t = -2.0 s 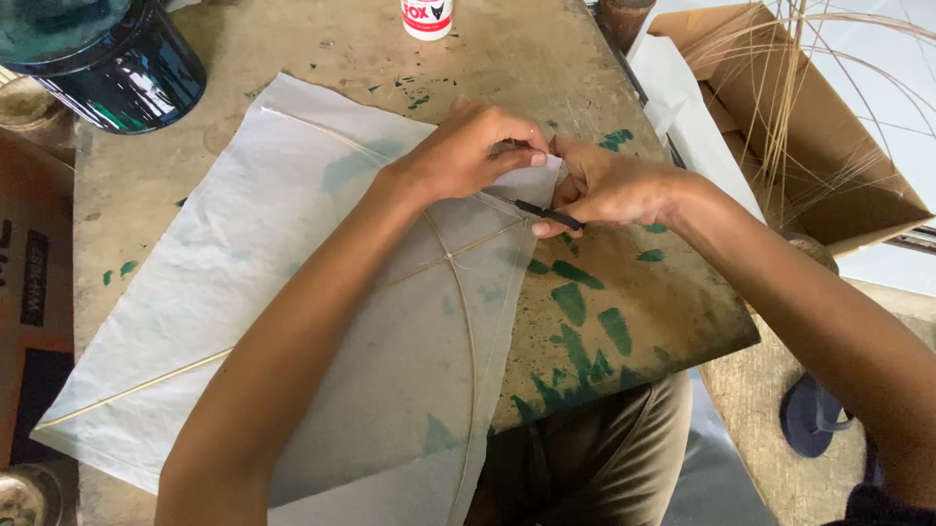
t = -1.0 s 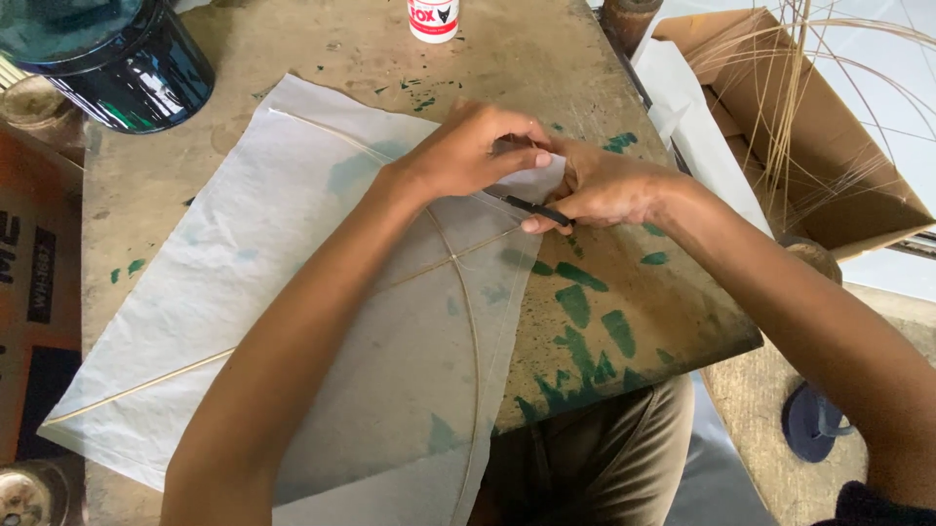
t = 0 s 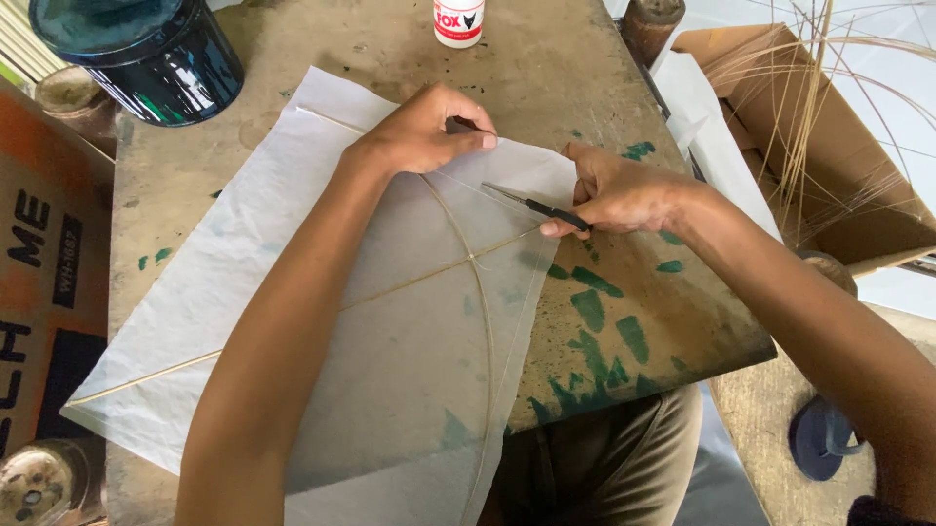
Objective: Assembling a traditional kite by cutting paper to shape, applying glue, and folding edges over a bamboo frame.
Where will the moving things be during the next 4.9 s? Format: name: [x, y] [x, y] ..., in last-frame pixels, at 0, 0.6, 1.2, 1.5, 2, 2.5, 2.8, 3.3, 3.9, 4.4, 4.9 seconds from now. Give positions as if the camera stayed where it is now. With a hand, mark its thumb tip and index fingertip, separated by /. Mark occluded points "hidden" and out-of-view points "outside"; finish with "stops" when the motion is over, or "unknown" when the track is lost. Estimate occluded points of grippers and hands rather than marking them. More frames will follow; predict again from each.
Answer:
black-handled scissors: [541, 209] [535, 205] [531, 202] [527, 200] [521, 197] [516, 195] [513, 193] [505, 190] [498, 186] stops
white paper offcut strip: hidden hidden hidden hidden hidden [536, 164] [531, 162] [519, 160] [512, 158] [506, 156] [501, 155]
left hand: [494, 140]/[493, 149] [493, 139]/[494, 148] [492, 139]/[493, 148] [492, 139]/[493, 148] [490, 139]/[493, 148] [489, 140]/[492, 150] [490, 139]/[492, 148] [489, 138]/[493, 147] [487, 137]/[493, 148] [488, 138]/[492, 147] [445, 119]/[459, 136]
right hand: [543, 234]/[528, 181] [534, 230]/[525, 178] [531, 229]/[517, 177] [530, 228]/[516, 178] [521, 223]/[530, 181] [516, 220]/[524, 181] [511, 217]/[523, 173] [506, 218]/[513, 172] [496, 212]/[509, 171] stops

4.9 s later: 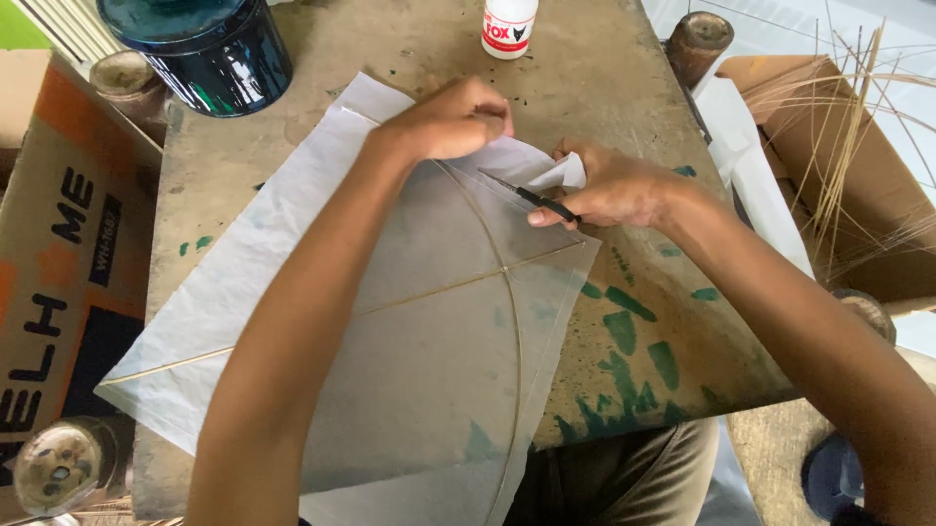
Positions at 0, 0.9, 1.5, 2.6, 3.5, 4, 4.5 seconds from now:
black-handled scissors: [534, 199] [528, 192] [528, 191] [519, 184] [507, 179] [501, 174] [494, 171]
white paper offcut strip: [544, 168] [546, 166] [544, 164] [539, 158] [507, 139] [493, 130] [480, 125]
left hand: [492, 129]/[503, 147] [477, 125]/[477, 135] [475, 126]/[478, 135] [475, 124]/[477, 133] [477, 126]/[480, 132] [463, 126]/[471, 139] [460, 130]/[439, 130]
right hand: [531, 222]/[547, 184] [525, 216]/[549, 182] [529, 216]/[541, 180] [511, 204]/[534, 173] [499, 201]/[494, 161] [495, 196]/[508, 163] [488, 193]/[506, 157]

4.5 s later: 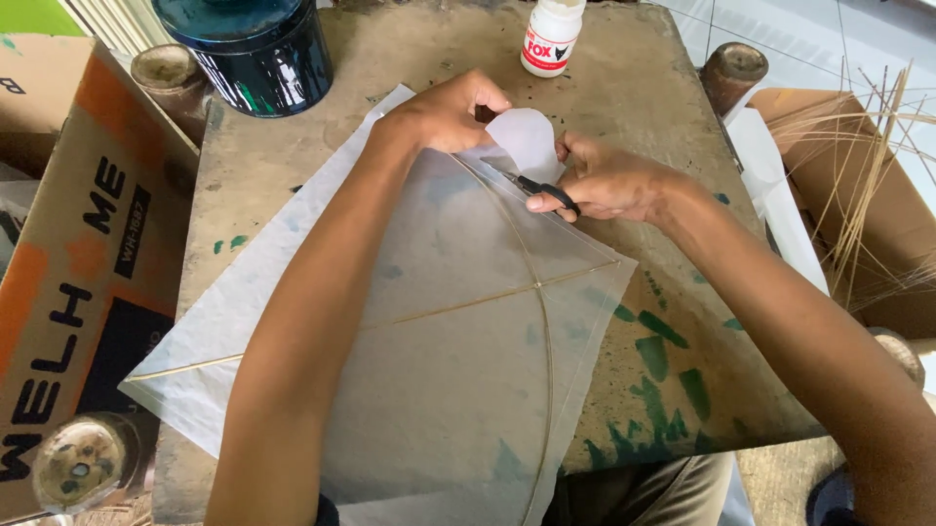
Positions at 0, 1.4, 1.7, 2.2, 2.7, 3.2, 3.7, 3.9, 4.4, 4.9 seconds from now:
black-handled scissors: [534, 187] [532, 183] [528, 181] [524, 179] [519, 177] [512, 172] [507, 170] stops
white paper offcut strip: [524, 140] [515, 143] [512, 136] [513, 137] [510, 134] [505, 130] stops
left hand: [501, 144]/[482, 143] [459, 122]/[486, 133] [481, 123]/[479, 134] [475, 118]/[489, 132] [474, 119]/[490, 133] [474, 123]/[490, 135] [476, 122]/[490, 129] [476, 121]/[488, 131] [473, 118]/[489, 132] [456, 106]/[466, 118]
right hand: [528, 208]/[545, 173] [526, 204]/[547, 168] [524, 205]/[547, 164] [521, 201]/[545, 164] [516, 198]/[536, 164] [508, 194]/[532, 161] [503, 193]/[531, 155] [496, 187]/[520, 154] [493, 183]/[518, 147] [505, 183]/[528, 151]

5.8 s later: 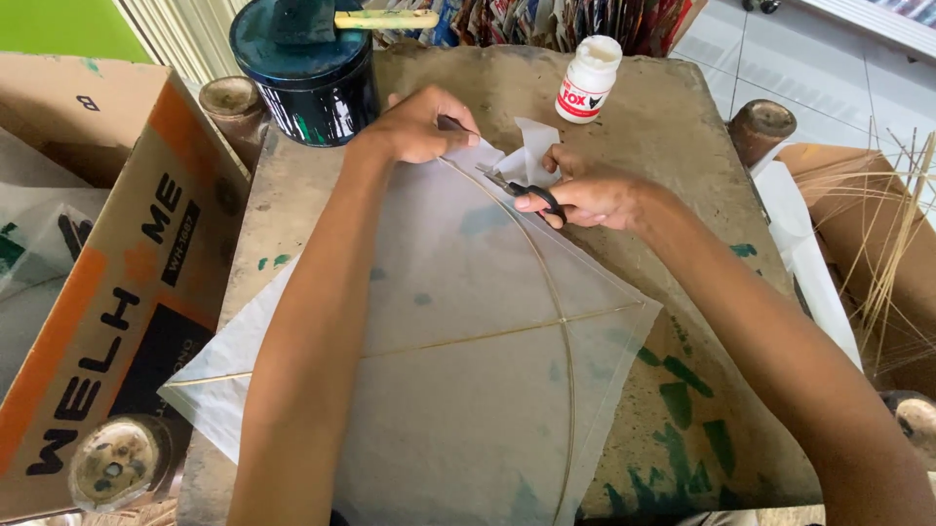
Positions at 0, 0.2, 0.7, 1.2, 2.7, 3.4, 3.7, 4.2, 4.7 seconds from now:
black-handled scissors: [524, 193] [521, 192] [519, 194] [516, 192] [508, 180] [498, 173] [494, 171] [493, 170] [488, 165]
white paper offcut strip: [526, 155] [524, 156] [519, 154] [518, 156] [512, 148] [498, 144] [495, 140] [494, 138] [485, 131]
left hand: [476, 140]/[481, 147] [475, 140]/[480, 147] [474, 140]/[478, 145] [474, 137]/[480, 145] [476, 140]/[478, 142] [473, 128]/[469, 134] [441, 121]/[463, 125] stops
right hand: [515, 207]/[538, 183] [514, 208]/[541, 177] [514, 214]/[538, 178] [509, 211]/[534, 175] [495, 196]/[526, 167] [483, 188]/[512, 160] [484, 187]/[512, 158] [483, 188]/[508, 161] [478, 183]/[496, 157]

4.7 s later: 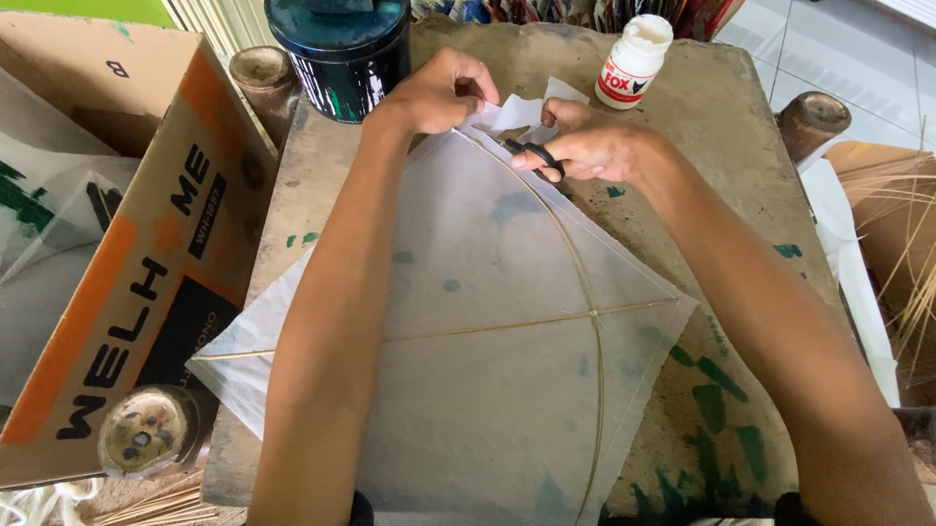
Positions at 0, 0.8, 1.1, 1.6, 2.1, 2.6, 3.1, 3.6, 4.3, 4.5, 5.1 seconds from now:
black-handled scissors: [524, 149] [520, 150] [522, 146] [528, 150] [526, 153] [522, 148] [521, 146] [518, 150] [508, 137] [502, 135] [564, 152]
white paper offcut strip: [521, 113] [516, 109] [517, 106] [518, 106] [517, 107] [514, 105] [513, 106] [510, 106] [502, 104] [499, 102] [532, 96]
left hand: [474, 102]/[497, 106] [476, 103]/[495, 109] [477, 104]/[496, 108] [475, 103]/[494, 108] [478, 102]/[494, 107] [472, 103]/[493, 111] [473, 103]/[493, 108] [474, 103]/[493, 108] [471, 104]/[488, 109] [471, 102]/[489, 110] [479, 75]/[503, 97]
right hand: [513, 167]/[532, 140] [514, 168]/[540, 130] [514, 160]/[536, 135] [519, 167]/[546, 135] [516, 173]/[545, 137] [513, 168]/[538, 133] [510, 159]/[537, 133] [510, 168]/[535, 131] [491, 154]/[512, 129] [486, 152]/[493, 130] [557, 177]/[570, 142]

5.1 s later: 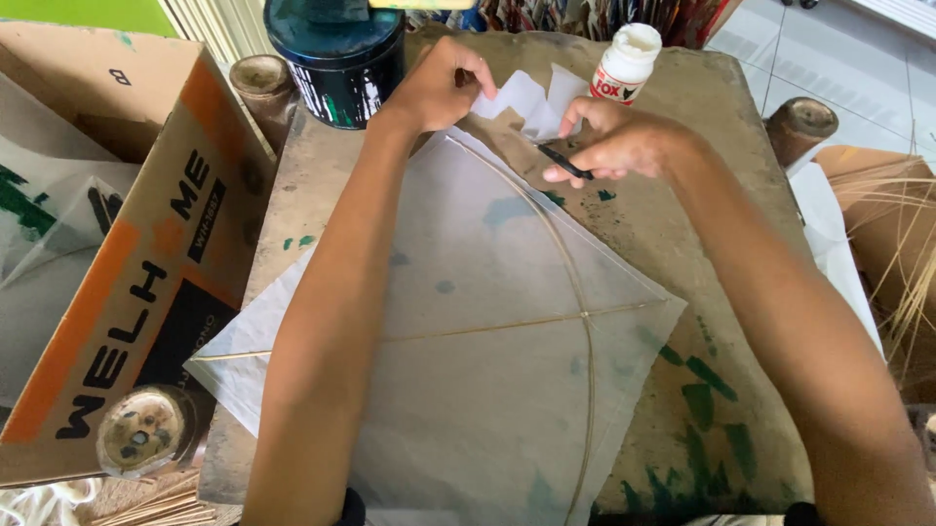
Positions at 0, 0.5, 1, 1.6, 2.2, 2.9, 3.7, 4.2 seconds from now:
black-handled scissors: [556, 156] [615, 193] [647, 179] [658, 179] stops
white paper offcut strip: [524, 102] [570, 111] [600, 148] [809, 144] [842, 245] [839, 234] [836, 253] hidden
left hand: [471, 82]/[495, 103] [526, 112]/[526, 112] [599, 106]/[648, 132] [787, 144]/[817, 147] [833, 230]/[815, 240] [799, 225]/[816, 235] [817, 242]/[809, 251] [606, 186]/[627, 181]
right hand: [548, 180]/[560, 146] [625, 234]/[636, 172] [650, 211]/[672, 176] [821, 162]/[800, 156] [856, 242]/[848, 239] [868, 244]/[866, 217] [879, 238]/[873, 226] [736, 181]/[739, 159]

